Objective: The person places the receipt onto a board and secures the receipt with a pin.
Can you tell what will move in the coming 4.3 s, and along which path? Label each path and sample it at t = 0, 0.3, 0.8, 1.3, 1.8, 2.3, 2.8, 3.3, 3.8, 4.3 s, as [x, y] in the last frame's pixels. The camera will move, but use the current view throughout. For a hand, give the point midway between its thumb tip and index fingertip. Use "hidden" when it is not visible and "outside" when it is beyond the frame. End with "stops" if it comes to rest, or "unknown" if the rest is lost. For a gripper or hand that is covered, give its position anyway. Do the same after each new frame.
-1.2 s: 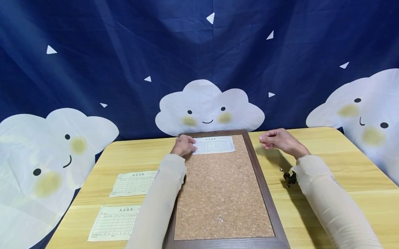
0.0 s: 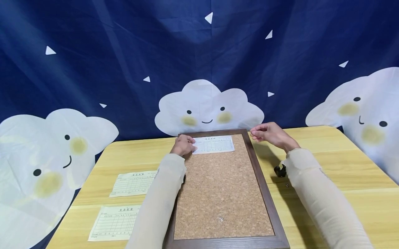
small metal thumbtack: [251, 133] [249, 132] [245, 131] [242, 130] [238, 129] [235, 129] [232, 130] [227, 130] [224, 130] [221, 130]
right hand: [252, 133] [250, 132] [245, 130] [242, 129] [237, 129] [234, 128] [230, 128] [226, 128] [222, 127] [218, 128]

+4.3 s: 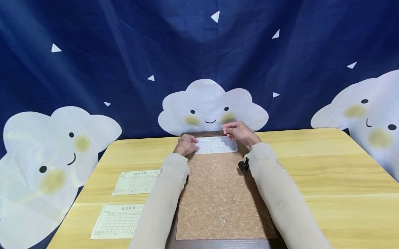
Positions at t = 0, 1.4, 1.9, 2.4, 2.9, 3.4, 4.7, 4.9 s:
small metal thumbtack: [224, 131] [217, 133] [216, 134] [215, 136] stops
right hand: [222, 129] [215, 133] [214, 134] [214, 137] stops

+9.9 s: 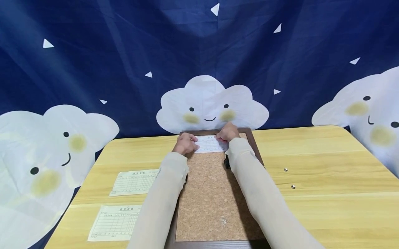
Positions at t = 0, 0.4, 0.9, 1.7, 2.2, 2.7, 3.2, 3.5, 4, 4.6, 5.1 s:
left hand: [197, 145] [197, 146] [196, 145] [189, 140] [185, 141] [184, 141] [181, 142] [179, 145] [173, 150] [166, 154] [160, 159]
right hand: [217, 139] [217, 139] [218, 139] [219, 140] [220, 145] [219, 148] [222, 152] [223, 154] [225, 157] [226, 165] [229, 171]

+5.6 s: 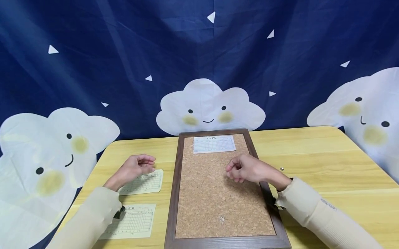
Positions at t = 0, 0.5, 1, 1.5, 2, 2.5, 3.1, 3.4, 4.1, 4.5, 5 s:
left hand: [153, 165] [147, 168] [141, 171] [134, 174] [127, 180] [122, 182] [121, 182] [121, 182] [120, 181] [119, 179] [117, 174]
right hand: [230, 175] [232, 179] [233, 182] [235, 185] [237, 188] [239, 191] [241, 191] stops

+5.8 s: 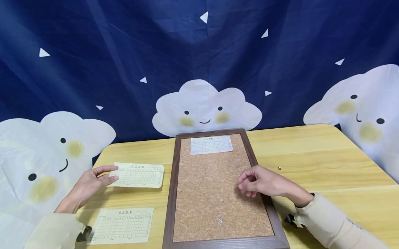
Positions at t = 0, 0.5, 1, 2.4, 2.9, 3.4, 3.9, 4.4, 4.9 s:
pale yellow paper receipt: [137, 176] [139, 173] [141, 172] [149, 169] [151, 167] [155, 167] [160, 166] [167, 166] [172, 163]
left hand: [116, 173] [118, 170] [120, 169] [127, 165] [130, 165] [134, 164] [138, 163] [143, 163] [149, 161]
right hand: [241, 188] [238, 188] [236, 186] [227, 183] [224, 181] [222, 180] [218, 177] [216, 174] [211, 170]

